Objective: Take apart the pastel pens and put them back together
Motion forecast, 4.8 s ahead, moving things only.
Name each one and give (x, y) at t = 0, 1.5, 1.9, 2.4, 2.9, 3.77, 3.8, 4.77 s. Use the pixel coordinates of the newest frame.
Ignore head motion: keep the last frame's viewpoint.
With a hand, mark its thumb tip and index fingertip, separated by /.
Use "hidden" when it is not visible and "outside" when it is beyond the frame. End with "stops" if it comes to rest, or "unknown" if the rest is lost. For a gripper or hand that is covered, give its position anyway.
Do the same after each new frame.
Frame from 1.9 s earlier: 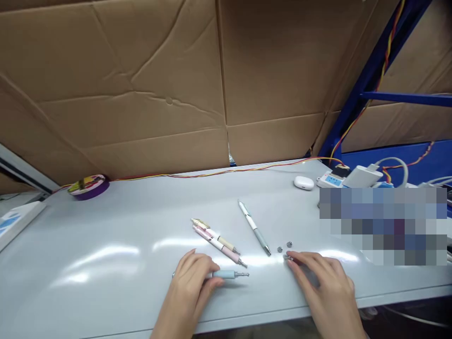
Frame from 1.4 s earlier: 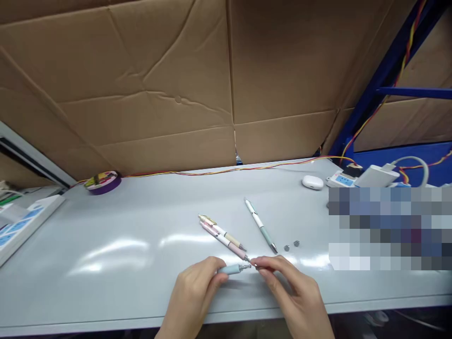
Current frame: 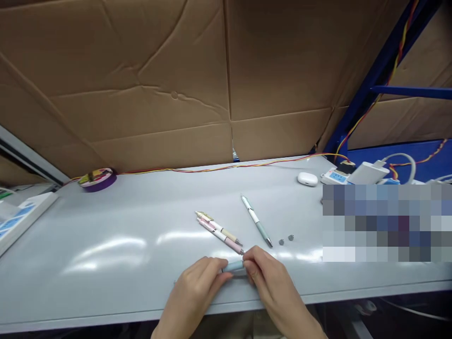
blue pastel pen: (223, 268) (223, 271) (223, 277) (220, 274) (202, 255) (227, 268) (227, 269) hidden
metal pen tip cone: hidden (246, 268) (250, 274) (263, 287) (233, 255) (271, 276) (271, 277) hidden
left hand: (226, 273)/(227, 271) (225, 271)/(229, 274) (229, 281)/(231, 278) (174, 250)/(183, 269) (171, 253)/(165, 262) (191, 247)/(192, 265) (190, 248)/(190, 267) (213, 251)/(220, 232)
right hand: (248, 258)/(246, 272) (245, 267)/(240, 270) (244, 274)/(240, 274) (251, 286)/(253, 281) (242, 271)/(240, 247) (268, 274)/(267, 274) (266, 276)/(266, 275) unknown

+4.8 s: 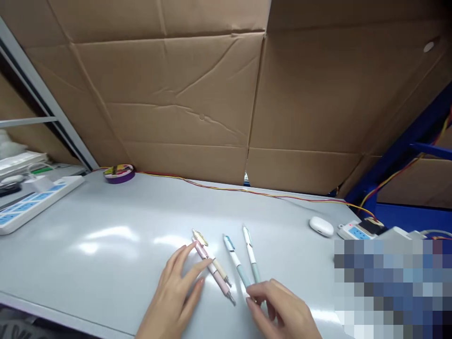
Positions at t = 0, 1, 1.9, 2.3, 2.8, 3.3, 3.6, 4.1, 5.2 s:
pink pastel pen: (213, 270) (211, 287) (211, 300) (210, 305) (225, 294) (221, 306) (218, 309) (224, 320) (224, 309)
metal pen tip cone: hidden (281, 286) (261, 304) (248, 309) (257, 299) (257, 311) (254, 316) hidden (276, 313)
left hand: (199, 281)/(211, 261) (206, 285)/(211, 285) (204, 300)/(213, 299) (205, 303)/(214, 303) (217, 296)/(227, 294) (215, 307)/(225, 305) (213, 305)/(224, 308) (215, 317)/(229, 313) (160, 312)/(166, 287)

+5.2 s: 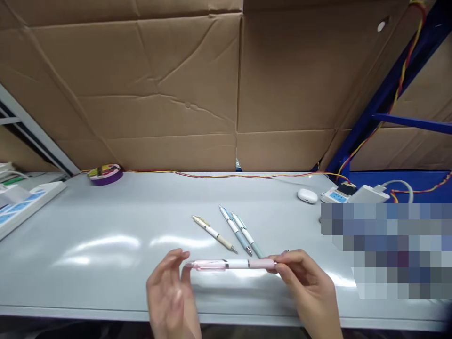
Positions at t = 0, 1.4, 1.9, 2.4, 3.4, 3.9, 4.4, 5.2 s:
pink pastel pen: (233, 265) (244, 267) (244, 266) (244, 264) (227, 280) (201, 277) (207, 277) (251, 261)
metal pen tip cone: (276, 264) hidden hidden hidden (265, 276) (238, 268) (240, 268) (299, 266)
right hand: (275, 262)/(274, 267) (279, 258)/(277, 259) (278, 258)/(275, 259) (279, 259)/(276, 260) (261, 272)/(264, 261) (297, 278)/(284, 266) (281, 267)/(273, 267) (293, 266)/(294, 269)

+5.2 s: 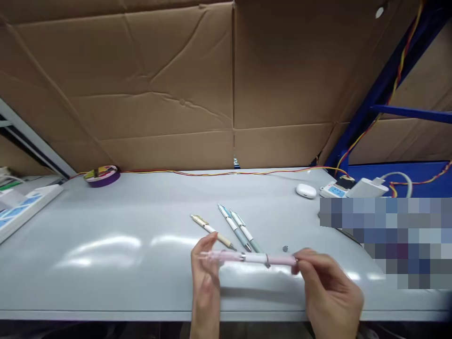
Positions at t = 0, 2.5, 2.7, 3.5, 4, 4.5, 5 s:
pink pastel pen: (250, 258) (243, 232) stops
yellow pastel pen: (212, 232) (212, 232) (214, 234) (213, 258) (225, 270) (226, 273) (227, 277)
metal pen tip cone: (297, 261) (259, 259) (259, 259) hidden hidden hidden hidden
metal pen tip cone: (285, 249) (285, 249) (281, 250) (265, 258) (267, 257) (261, 266) (260, 270)
right hand: (292, 261)/(293, 264) (297, 252)/(296, 237) (285, 248)/(282, 246) (270, 257)/(266, 256) (265, 259)/(260, 256) (258, 264)/(254, 271) (257, 272)/(252, 270)

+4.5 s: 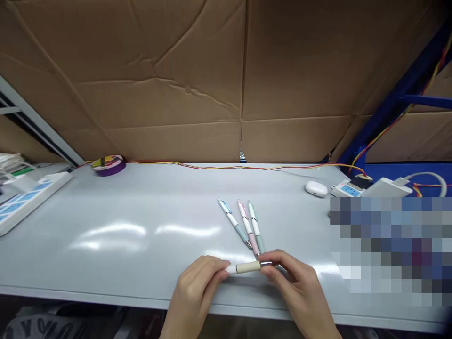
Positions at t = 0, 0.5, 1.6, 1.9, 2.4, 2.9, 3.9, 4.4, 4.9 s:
blue pastel pen: (234, 223) (234, 223) (234, 223) (234, 223) (234, 223) (234, 223) (237, 226) (231, 234) (235, 239)
pink pastel pen: (248, 228) (248, 228) (248, 228) (248, 228) (248, 228) (248, 228) (245, 228) (234, 228) (233, 232)
yellow pastel pen: (229, 269) (230, 274) (227, 275) (228, 277) (216, 300) (217, 303) (255, 221) (241, 213) (244, 211)
green pastel pen: (256, 228) (256, 228) (256, 228) (256, 228) (256, 228) (256, 228) (250, 226) (237, 224) (242, 224)
metal pen tip cone: (266, 264) (265, 269) (263, 270) (265, 271) (256, 272) (258, 279) hidden hidden hidden
left hand: (223, 271)/(231, 272) (221, 269)/(232, 276) (221, 265)/(230, 277) (222, 271)/(230, 281) outside/(205, 314) outside/(207, 313) (246, 259)/(256, 239) (239, 258)/(252, 240) (240, 258)/(251, 248)
right hand: (263, 262)/(259, 268) (262, 270)/(257, 267) (263, 267)/(257, 270) (262, 271)/(254, 267) (246, 274)/(246, 274) (247, 280)/(249, 281) (260, 256)/(251, 236) (250, 252)/(242, 225) (270, 242)/(259, 225)

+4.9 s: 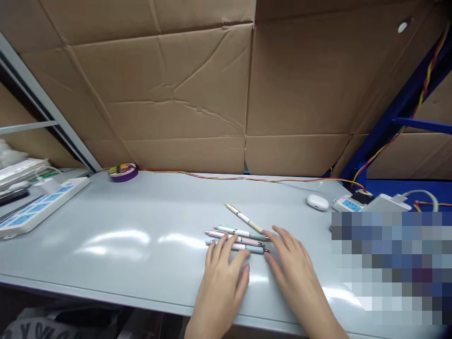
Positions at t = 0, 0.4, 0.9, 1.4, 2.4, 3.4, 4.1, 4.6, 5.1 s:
blue pastel pen: (237, 247) (235, 250) (233, 272) (234, 274) (230, 269) (226, 265) (227, 265) (228, 267) (218, 257)
metal pen tip cone: (266, 250) (261, 262) (265, 271) (269, 275) (266, 259) hidden hidden hidden hidden
left hand: (241, 266)/(252, 257) (244, 270)/(255, 258) (246, 270)/(253, 274) (253, 275)/(259, 277) (245, 268)/(255, 266) (229, 267)/(253, 256) (240, 265)/(248, 251) (240, 268)/(246, 263) (229, 258)/(238, 259)
right hand: (270, 252)/(260, 235) (266, 260)/(265, 272) (266, 262)/(275, 289) (264, 260)/(271, 284) (266, 259)/(263, 265) (283, 253)/(302, 279) (266, 260)/(260, 261) (266, 260)/(260, 257) (258, 238)/(256, 243)

